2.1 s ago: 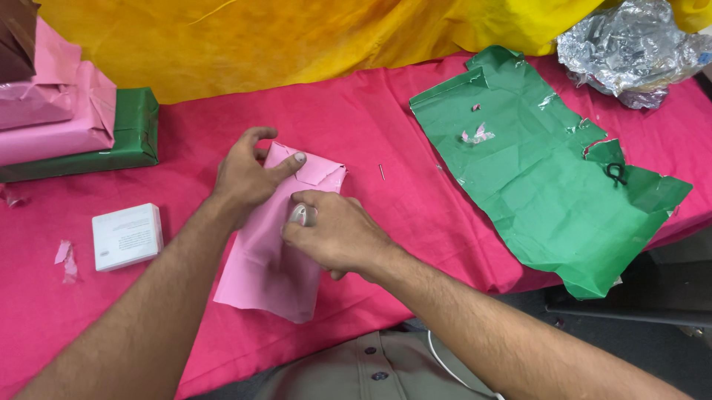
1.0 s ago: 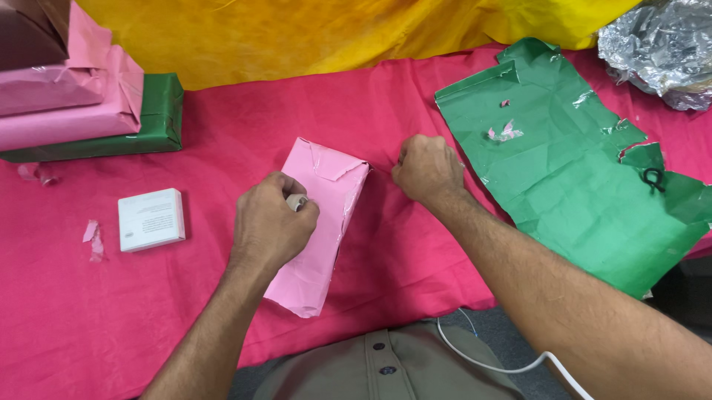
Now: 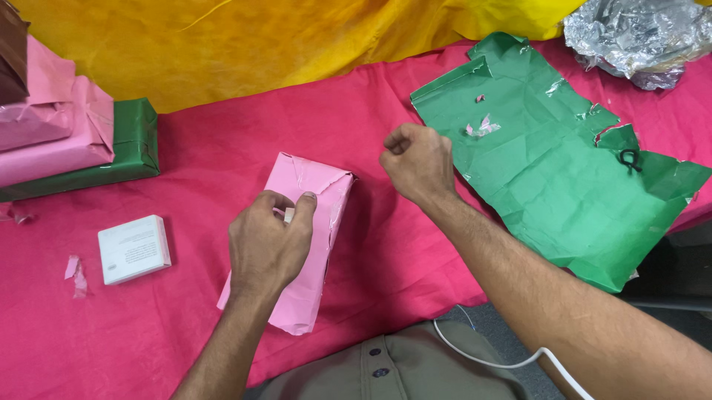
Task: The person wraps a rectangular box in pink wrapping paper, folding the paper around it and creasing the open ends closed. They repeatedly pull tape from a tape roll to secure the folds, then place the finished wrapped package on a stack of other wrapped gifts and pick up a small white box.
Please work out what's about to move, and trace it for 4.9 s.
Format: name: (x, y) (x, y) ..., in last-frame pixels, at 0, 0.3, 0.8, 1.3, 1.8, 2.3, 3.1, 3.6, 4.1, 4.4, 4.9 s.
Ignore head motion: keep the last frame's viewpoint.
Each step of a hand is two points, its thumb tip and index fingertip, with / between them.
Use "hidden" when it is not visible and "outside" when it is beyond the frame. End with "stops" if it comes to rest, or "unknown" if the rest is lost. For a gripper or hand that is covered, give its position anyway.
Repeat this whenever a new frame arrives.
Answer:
roll of clear tape: (287, 216) (288, 219) (289, 216) (286, 223) (282, 231) (283, 244) (285, 264) (275, 251) (240, 256) (226, 243) (253, 267)
small metal pin: hidden hidden hidden (309, 175) (297, 190) hidden hidden hidden hidden hidden hidden
left hand: (311, 196)/(288, 205) (304, 207)/(284, 203) (309, 210)/(281, 217) (298, 206)/(301, 239) (274, 212)/(282, 237) (298, 196)/(285, 229) (292, 212)/(298, 229) (285, 218)/(286, 234) (246, 217)/(250, 227) (221, 214)/(227, 225) (253, 231)/(260, 239)
right hand: (385, 152)/(385, 141) (296, 176)/(291, 168) (301, 187)/(297, 175) (306, 180)/(312, 166) (304, 186)/(307, 173) (304, 197)/(298, 189) (304, 207)/(302, 200) (300, 212)/(301, 202) (294, 229)/(295, 219) (331, 178)/(332, 175) (334, 174)/(336, 174)

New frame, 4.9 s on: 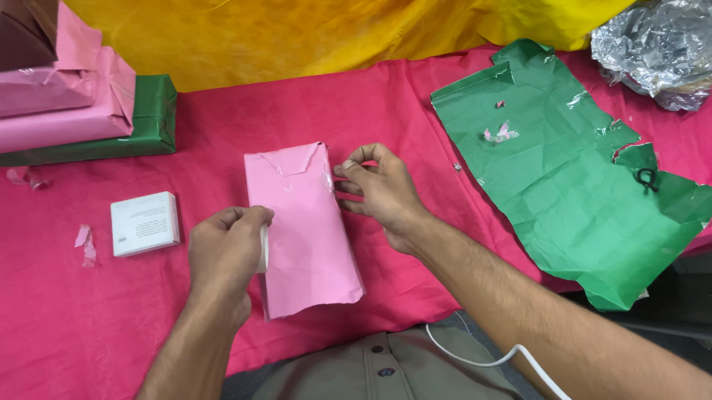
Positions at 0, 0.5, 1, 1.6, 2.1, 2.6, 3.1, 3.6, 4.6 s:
box wrapped in pink paper: (304, 231) (304, 231) (304, 231) (304, 231) (307, 231) (286, 182) (295, 207) (274, 159) (294, 173)
roll of clear tape: (261, 249) (280, 212) (329, 202) (339, 218) (356, 201) (357, 151) (353, 166) (380, 129) (369, 146)
left hand: (265, 213)/(270, 222) (268, 170)/(275, 175) (306, 162)/(313, 161) (278, 165)/(275, 161) (292, 164)/(252, 147) (276, 129)/(236, 67) (289, 166)/(238, 96) (284, 138)/(257, 58) (314, 190)/(289, 16)
right hand: (349, 165)/(351, 164) (390, 164)/(396, 147) (315, 184)/(307, 165) (329, 183)/(317, 197) (347, 170)/(338, 179) (361, 110)/(341, 123) (351, 131)/(336, 141) (381, 77)/(358, 89) (338, 97)/(326, 123)

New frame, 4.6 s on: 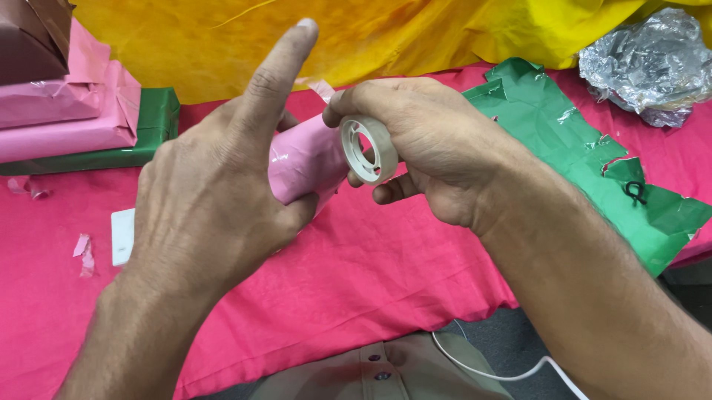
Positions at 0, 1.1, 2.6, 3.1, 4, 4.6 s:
box wrapped in pink paper: (303, 167) (286, 158) (316, 195) (334, 234) (327, 229) (332, 234)
roll of clear tape: (368, 149) (361, 146) (358, 156) (339, 187) hidden hidden
left hand: (315, 191)/(294, 26) (304, 153)/(270, 103) (278, 141)/(279, 137) (298, 162)/(297, 169) (314, 159)/(303, 177) (326, 223)/(272, 166)
right hand: (339, 102)/(327, 127) (323, 100)/(329, 144) (349, 158)/(320, 131) (344, 191)/(316, 173) (331, 192)/(316, 178) (331, 199)/(316, 180)

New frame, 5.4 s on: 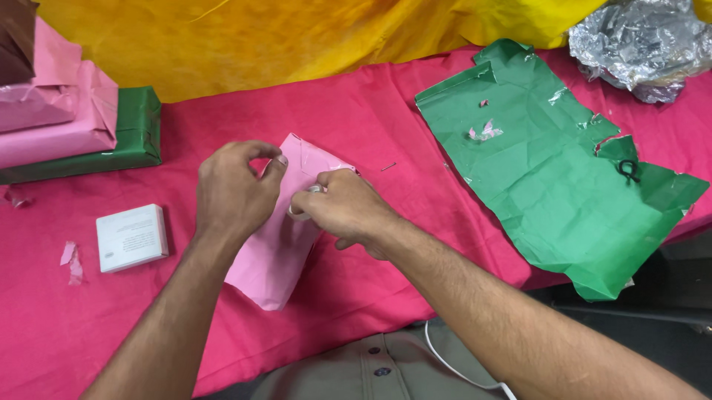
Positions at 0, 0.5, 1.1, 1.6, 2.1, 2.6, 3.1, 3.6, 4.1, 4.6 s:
box wrapped in pink paper: (285, 222) (267, 237) stops
roll of clear tape: (305, 203) (291, 201) (293, 208) (288, 207) (293, 202) (291, 212) (284, 202) hidden hidden hidden
small metal pin: (388, 167) hidden hidden hidden hidden (342, 181) (326, 189) (324, 186) (322, 183) (313, 201)
left hand: (286, 164)/(278, 152) (311, 196)/(300, 188) (313, 200)/(305, 198) (308, 197)/(305, 188) (296, 195)/(307, 188) (312, 197)/(310, 197) (305, 190)/(307, 201) (296, 206)/(286, 215) (290, 212)/(283, 213) (295, 214)/(284, 217)
right hand: (299, 204)/(309, 206) (352, 181)/(342, 183) (385, 182)/(389, 177) (386, 194)/(392, 183) (390, 175)/(387, 169) (347, 178)/(349, 164) (333, 190)/(324, 183) (329, 197)/(319, 194) (330, 181)/(321, 175) (328, 198)/(318, 193)

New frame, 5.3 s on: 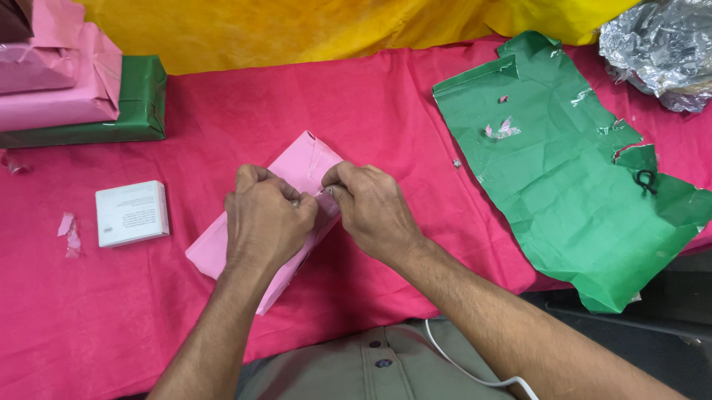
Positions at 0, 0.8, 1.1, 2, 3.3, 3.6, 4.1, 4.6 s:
box wrapped in pink paper: (275, 220) (275, 220) (275, 220) (275, 220) (275, 220) (275, 220) (291, 227) (332, 97)
roll of clear tape: hidden (271, 203) (277, 204) (293, 204) hidden hidden (447, 226) (447, 226)
small metal pin: (324, 190) (334, 189) hidden hidden (423, 181) (423, 181) (423, 181) hidden
left hand: (305, 201)/(293, 202) (288, 190)/(280, 194) (299, 194)/(289, 192) (293, 159)/(298, 165) (346, 202)/(339, 163) (298, 201)/(285, 163) (280, 223)/(244, 185) (279, 119)/(255, 37)
right hand: (335, 188)/(331, 183) (346, 187)/(345, 180) (332, 218)/(321, 196) (373, 161)/(365, 156) (410, 199)/(414, 193) (411, 206)/(408, 181) (338, 225)/(361, 186) (437, 74)/(382, 62)

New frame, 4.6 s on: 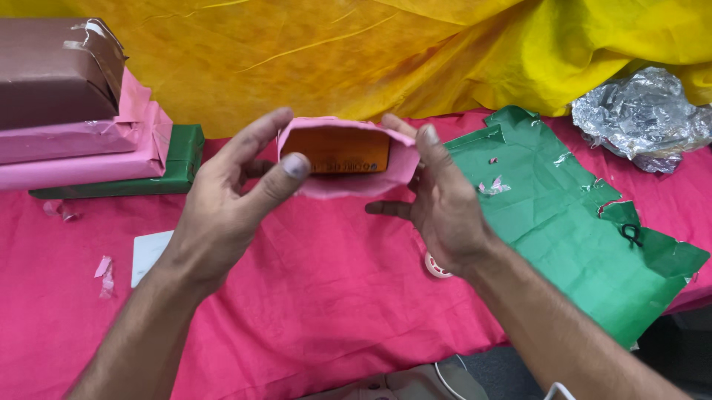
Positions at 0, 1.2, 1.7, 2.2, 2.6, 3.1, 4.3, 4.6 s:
box wrapped in pink paper: (347, 158) (342, 166) (329, 163) (340, 189) (340, 202) (344, 206) (334, 207) (341, 216)
left hand: (307, 174)/(286, 114) (307, 131)/(254, 82) (325, 154)/(222, 82) (327, 175)/(298, 124) (313, 158)/(320, 175) (321, 158)/(325, 173) (316, 173)/(293, 151) (315, 172)/(293, 143)
right hand: (423, 140)/(381, 129) (394, 122)/(398, 78) (381, 132)/(396, 69) (392, 146)/(375, 112) (392, 146)/(385, 164) (384, 156)/(385, 173) (362, 180)/(369, 177) (362, 177)/(358, 156)

